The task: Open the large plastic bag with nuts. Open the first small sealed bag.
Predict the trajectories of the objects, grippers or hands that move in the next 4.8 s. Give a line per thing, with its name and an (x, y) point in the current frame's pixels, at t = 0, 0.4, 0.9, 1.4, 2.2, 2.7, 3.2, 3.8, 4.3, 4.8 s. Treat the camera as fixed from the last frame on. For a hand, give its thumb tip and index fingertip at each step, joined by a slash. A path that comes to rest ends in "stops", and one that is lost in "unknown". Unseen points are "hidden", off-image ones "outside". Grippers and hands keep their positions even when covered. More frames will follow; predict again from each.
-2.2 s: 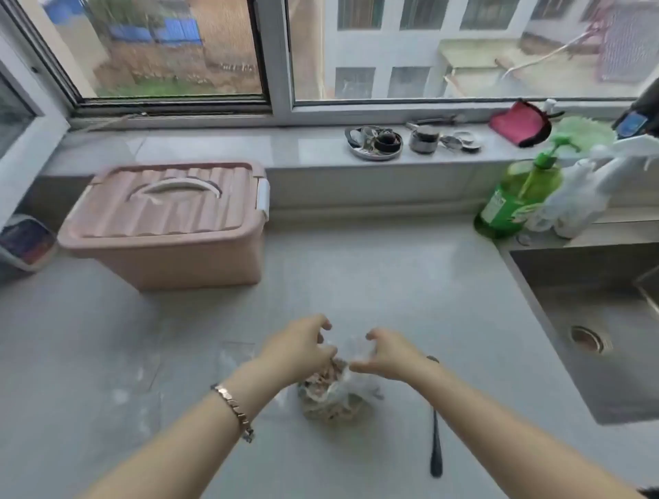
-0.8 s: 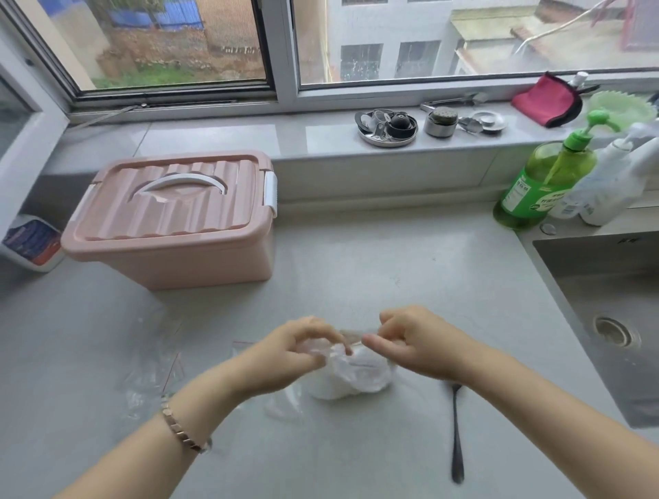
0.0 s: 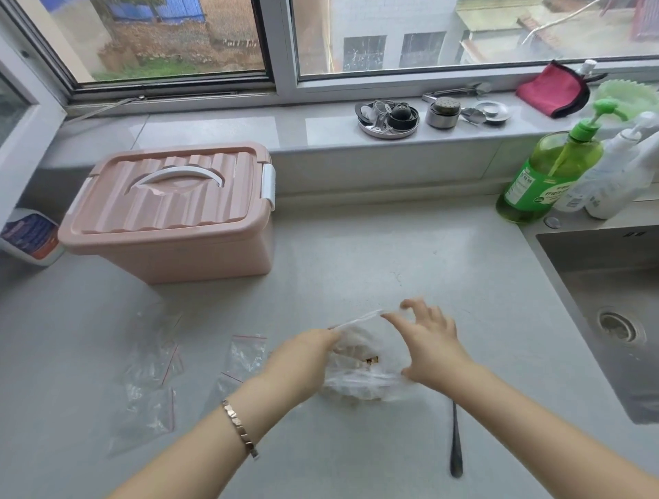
large clear plastic bag of nuts: (366, 362) (350, 372) (344, 355) (362, 364) (353, 360) (362, 350) stops
small clear zip bag with red seal: (282, 388) (282, 388) (282, 388) (282, 388) (277, 369) (274, 359) (282, 329) (314, 357) (297, 358) (299, 360)
left hand: (309, 355)/(343, 335) (329, 347)/(344, 355) (293, 355)/(315, 323) (333, 345)/(340, 349) (308, 348)/(305, 343) (269, 379)/(272, 366) (286, 338)/(297, 333) (345, 340)/(339, 346) (328, 343)/(335, 344) (326, 341)/(336, 343)
right hand: (399, 362)/(379, 309) (356, 357)/(347, 333) (397, 340)/(365, 344) (378, 356)/(378, 349) (375, 340)/(364, 313) (358, 368)/(349, 365) (324, 321)/(320, 323) (334, 352)/(317, 346) (324, 354)/(315, 340) (324, 351)/(316, 338)

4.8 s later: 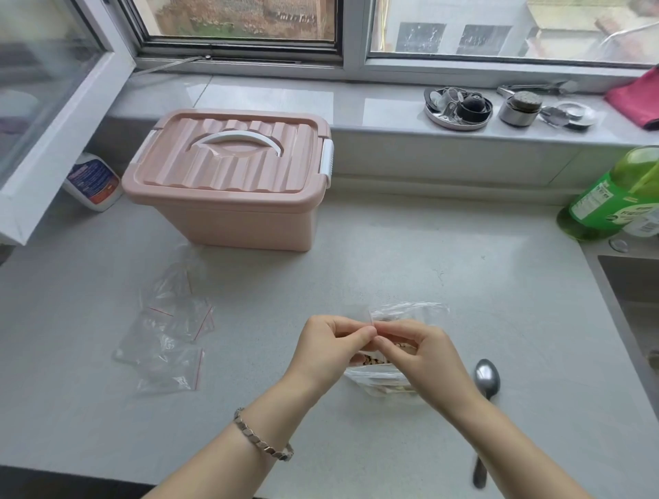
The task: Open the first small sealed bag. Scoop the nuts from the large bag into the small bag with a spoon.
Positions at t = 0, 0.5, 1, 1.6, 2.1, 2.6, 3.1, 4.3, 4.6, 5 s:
metal spoon: (485, 406) (485, 406) (485, 406) (485, 406) (485, 406) (485, 406) (493, 422) (451, 347) (437, 351) (439, 363)
small clear zip bag with red seal: (369, 343) (374, 346) (372, 336) (384, 344) (379, 344) (381, 355) (389, 345) (348, 357) (352, 359) (346, 352)
left hand: (375, 328)/(385, 332) (380, 335)/(389, 337) (378, 344)/(382, 353) (403, 372)/(390, 297) (390, 344)/(384, 303) (407, 372)/(392, 322) (415, 359)/(390, 328) (373, 364)/(349, 329) (376, 366)/(353, 328) (370, 360)/(346, 328)
right hand: (371, 337)/(363, 323) (378, 343)/(360, 328) (379, 349)/(372, 344) (385, 342)/(381, 341) (381, 345)/(366, 349) (379, 351)/(368, 331) (482, 382)/(491, 396) (452, 329)/(451, 345) (458, 339)/(441, 353) (472, 352)/(449, 363)

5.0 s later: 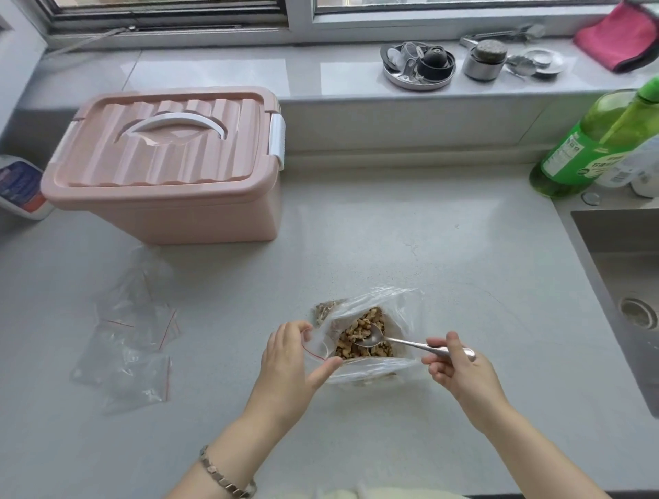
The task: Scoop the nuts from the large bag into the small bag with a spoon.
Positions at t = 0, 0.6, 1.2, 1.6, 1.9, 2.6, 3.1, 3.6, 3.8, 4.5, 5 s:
metal spoon: (414, 345) (409, 316) (395, 327) (417, 345) (411, 349) (424, 350) (399, 319) (421, 328) (416, 338) (408, 358) (431, 343)
small clear zip bag with red seal: (314, 348) (330, 338) (323, 342) (313, 356) (309, 362) (287, 354) (324, 344) (310, 347) (306, 348) (300, 349) (313, 352)
left hand: (340, 352)/(314, 321) (356, 346)/(330, 314) (349, 351)/(327, 324) (339, 365)/(311, 329) (332, 375)/(309, 335) (312, 350)/(290, 326) (342, 349)/(326, 313) (330, 349)/(316, 322) (327, 349)/(312, 321) (320, 352)/(303, 323) (330, 358)/(320, 326)
right hand: (446, 330)/(425, 342) (451, 260)/(423, 299) (427, 287)/(403, 317) (432, 326)/(421, 345) (435, 326)/(420, 347) (469, 331)/(442, 347) (438, 261)/(411, 302) (458, 289)/(436, 319) (441, 320)/(425, 337) (442, 338)/(418, 356) (483, 314)/(454, 339)

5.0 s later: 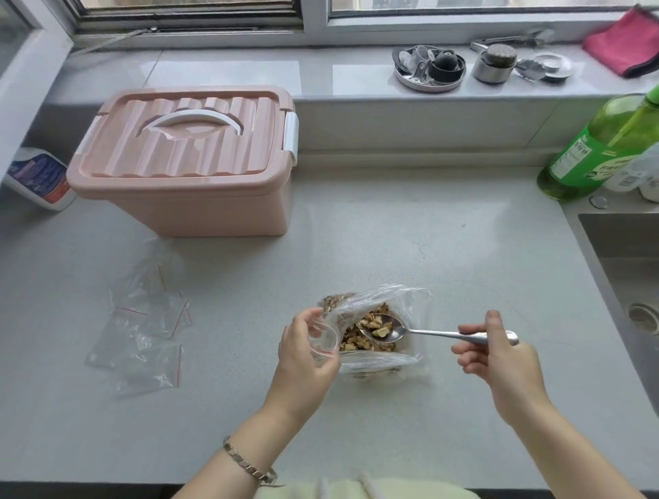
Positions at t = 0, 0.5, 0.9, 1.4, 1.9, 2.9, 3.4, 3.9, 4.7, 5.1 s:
metal spoon: (438, 333) (388, 322) (437, 329) (409, 342) (430, 348) (430, 322) (412, 346) (432, 338) (381, 334) (424, 322)
small clear zip bag with red seal: (322, 340) (336, 338) (319, 342) (313, 343) (319, 346) (321, 344) (311, 348) (321, 345) (335, 346) (305, 334)
left hand: (338, 346)/(329, 314) (349, 341)/(333, 297) (335, 346)/(317, 305) (328, 347)/(309, 308) (331, 352)/(315, 311) (337, 350)/(315, 304) (328, 351)/(311, 311) (336, 350)/(318, 307) (353, 347)/(334, 303) (324, 336)/(299, 298)
right hand: (489, 307)/(460, 330) (408, 287)/(389, 319) (471, 303)/(450, 325) (432, 322)/(417, 343) (466, 326)/(441, 345) (463, 289)/(443, 317) (438, 321)/(419, 343) (474, 313)/(449, 335) (401, 301)/(384, 329) (464, 294)/(436, 320)

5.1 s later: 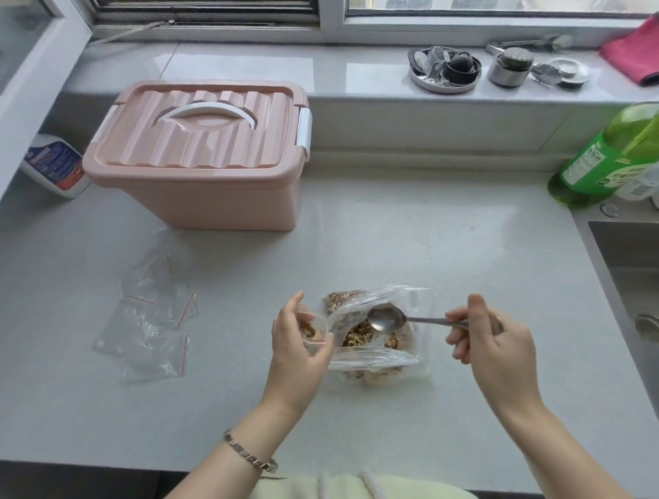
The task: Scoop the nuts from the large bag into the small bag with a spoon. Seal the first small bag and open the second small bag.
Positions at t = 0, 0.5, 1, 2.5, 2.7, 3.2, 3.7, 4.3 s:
metal spoon: (432, 321) (407, 356) hidden hidden hidden hidden hidden hidden
small clear zip bag with red seal: (312, 328) (308, 328) (307, 296) (294, 270) stops
small clear zip bag with red seal: hidden hidden hidden (264, 287) (296, 287) (322, 307) (335, 323) (342, 330)
left hand: (330, 331)/(307, 292) (328, 330)/(304, 292) (329, 304)/(284, 255) (271, 271)/(269, 270) (303, 276)/(306, 276) (334, 297)/(337, 305) (340, 308)/(343, 317) (344, 311)/(345, 336)
right hand: (474, 295)/(444, 320) (417, 364)/(416, 346) (293, 307)/(296, 295) (271, 288)/(261, 278) (295, 288)/(290, 278) (322, 313)/(310, 302) (336, 313)/(326, 316) (345, 315)/(335, 329)

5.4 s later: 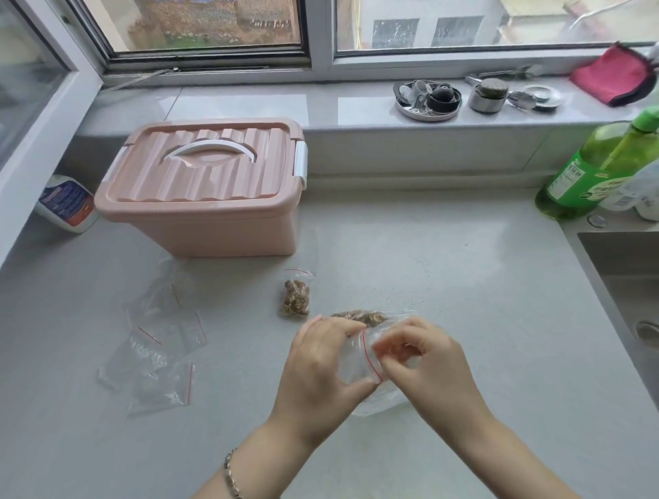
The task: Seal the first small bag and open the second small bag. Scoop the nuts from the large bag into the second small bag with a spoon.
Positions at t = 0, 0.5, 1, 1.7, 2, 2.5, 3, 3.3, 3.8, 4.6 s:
metal spoon: hidden hidden (411, 372) (429, 354) (423, 346) (430, 363) (408, 378) (429, 363) (450, 356) (443, 334)
small clear zip bag with red seal: (359, 357) (361, 360) (349, 359) (364, 396) (365, 387) (331, 364) (335, 364) (325, 360) (339, 360) (360, 357)
left hand: (384, 370)/(366, 323) (375, 374)/(367, 331) (377, 376)/(350, 341) (400, 428)/(392, 383) (393, 410)/(374, 378) (358, 370)/(336, 361) (363, 369)/(350, 364) (351, 368)/(333, 344) (375, 384)/(357, 338) (390, 371)/(365, 335)
right hand: (380, 354)/(369, 353) (358, 368)/(348, 328) (434, 355)/(429, 339) (450, 355)/(455, 381) (417, 337)/(408, 349) (455, 357)/(441, 365) (429, 369)/(413, 375) (469, 351)/(448, 361) (505, 324)/(476, 348) (506, 296)/(472, 324)

